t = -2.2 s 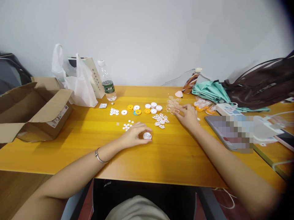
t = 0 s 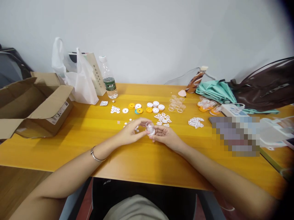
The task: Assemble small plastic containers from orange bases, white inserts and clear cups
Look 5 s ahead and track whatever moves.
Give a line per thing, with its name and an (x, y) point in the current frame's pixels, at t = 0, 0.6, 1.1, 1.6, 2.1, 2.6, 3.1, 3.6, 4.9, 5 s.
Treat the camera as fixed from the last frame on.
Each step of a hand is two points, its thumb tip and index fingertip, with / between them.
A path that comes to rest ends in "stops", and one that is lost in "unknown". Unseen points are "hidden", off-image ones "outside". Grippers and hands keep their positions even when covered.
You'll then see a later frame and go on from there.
orange base with white insert: (151, 132) (150, 133) (149, 135) (151, 138) (151, 139) (152, 138) (151, 135) stops
left hand: (149, 133)/(152, 123) (149, 129)/(150, 124) (148, 128)/(151, 123) (148, 127)/(152, 123) (150, 130)/(152, 125) (150, 130)/(154, 123) (147, 124)/(152, 117) (152, 129)/(147, 124) (153, 132)/(150, 125) (153, 133)/(150, 125)
right hand: (150, 138)/(147, 130) (149, 138)/(147, 134) (151, 137)/(149, 137) (155, 138)/(150, 138) (154, 140)/(150, 138) (155, 137)/(151, 139) (152, 135)/(150, 136) (150, 138)/(148, 133) (149, 140)/(153, 134) (149, 140)/(154, 134)

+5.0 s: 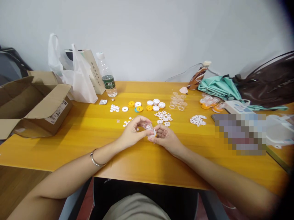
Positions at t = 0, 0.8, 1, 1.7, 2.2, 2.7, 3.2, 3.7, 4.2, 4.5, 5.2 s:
left hand: (153, 132)/(150, 124) (155, 135)/(148, 126) (149, 127)/(152, 114) (153, 129)/(149, 122) (152, 130)/(151, 123) (153, 129)/(151, 123) (149, 126)/(156, 120) (151, 127)/(153, 120) (149, 127)/(156, 122) (153, 131)/(154, 126) (149, 131)/(154, 127)
right hand: (149, 139)/(154, 132) (149, 140)/(154, 134) (151, 136)/(156, 132) (150, 141)/(156, 133) (150, 140)/(156, 133) (151, 139)/(156, 134) (152, 138)/(152, 132) (150, 136)/(148, 131) (153, 138)/(152, 140) (151, 141)/(149, 139) (148, 142)/(147, 138)

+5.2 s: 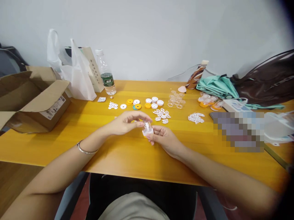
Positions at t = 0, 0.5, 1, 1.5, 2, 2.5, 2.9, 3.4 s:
orange base with white insert: (148, 133) (147, 137) (148, 134) (148, 134) (151, 137) (151, 130) (153, 127) (155, 125)
clear plastic cup: (147, 127) (145, 130) (146, 127) (145, 127) (150, 129) (150, 123) (149, 122) (149, 119)
left hand: (146, 125)/(151, 122) (144, 130)/(152, 122) (143, 125)/(148, 119) (147, 127)/(149, 119) (148, 135)/(155, 128) (152, 131)/(152, 130) (155, 129)/(154, 127) (155, 126)/(153, 122)
right hand: (145, 136)/(144, 133) (146, 137)/(145, 138) (146, 137)/(145, 136) (147, 136)/(146, 136) (152, 137)/(149, 137) (153, 130)/(149, 136) (158, 124)/(146, 133) (156, 117)/(147, 123)

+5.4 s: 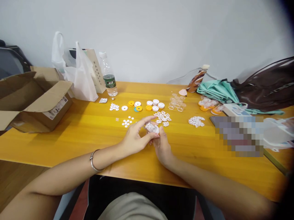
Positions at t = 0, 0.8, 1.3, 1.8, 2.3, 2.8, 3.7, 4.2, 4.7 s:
orange base with white insert: (156, 130) (155, 129) (152, 129) (192, 105) (210, 112) (210, 111) hidden hidden hidden
clear plastic cup: (150, 127) (151, 123) (151, 124) (200, 103) (214, 108) (215, 108) hidden hidden hidden
small white plastic insert: hidden hidden hidden hidden hidden hidden (112, 108) (147, 136) (150, 136)
left hand: (157, 134)/(157, 118) (152, 130)/(150, 113) (150, 130)/(156, 114) (149, 127)/(155, 118) (150, 130)/(158, 125) (151, 131)/(158, 128) (115, 110)/(111, 109) (145, 135)/(147, 136) (145, 138)/(148, 137)
right hand: (158, 126)/(147, 125) (158, 122)/(150, 131) (154, 123)/(150, 124) (199, 101)/(199, 100) (208, 110)/(213, 109) (208, 107)/(221, 100) (160, 129)/(158, 134) (157, 130)/(155, 134) (156, 131)/(153, 135)

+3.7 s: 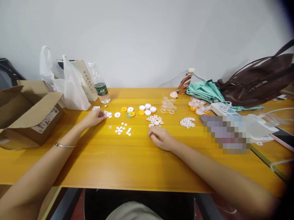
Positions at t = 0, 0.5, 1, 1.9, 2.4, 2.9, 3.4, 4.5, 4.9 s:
small white plastic insert: (105, 116) (140, 141) (143, 141) (141, 142) (140, 142) hidden hidden hidden hidden
orange round base: (132, 114) (132, 114) (132, 114) (132, 114) (133, 113) (140, 142) stops
tiny translucent plastic piece: hidden hidden hidden hidden hidden hidden hidden (109, 125) (133, 136)
left hand: (108, 118)/(104, 116) (138, 141)/(140, 142) (139, 143)/(141, 143) (127, 117)/(127, 111) (135, 115)/(132, 110) (140, 148)/(142, 138) (116, 123)/(116, 123) (109, 125)/(110, 127) (132, 137)/(132, 136)
right hand: (153, 134)/(151, 138) (150, 134)/(148, 138) (149, 136)/(146, 140) (142, 145)/(141, 140) (141, 146)/(143, 141) (151, 136)/(150, 136) (152, 138)/(147, 140) (146, 140)/(144, 140) (142, 146)/(140, 140)

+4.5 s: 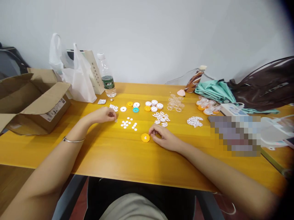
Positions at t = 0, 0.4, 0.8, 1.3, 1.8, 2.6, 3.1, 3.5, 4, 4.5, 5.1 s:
tiny translucent plastic piece: (115, 119) (139, 131) (145, 136) stops
left hand: (115, 119)/(115, 120) (139, 131)/(139, 131) (143, 136)/(144, 137) (143, 136)/(144, 136) (142, 137)/(144, 138) (142, 137)/(144, 136) (142, 137)/(145, 135) (142, 137)/(145, 136) (141, 138)/(143, 137) (141, 139)/(143, 139) (141, 141)/(142, 138)
right hand: (152, 135)/(150, 136) (148, 141)/(146, 135) stops

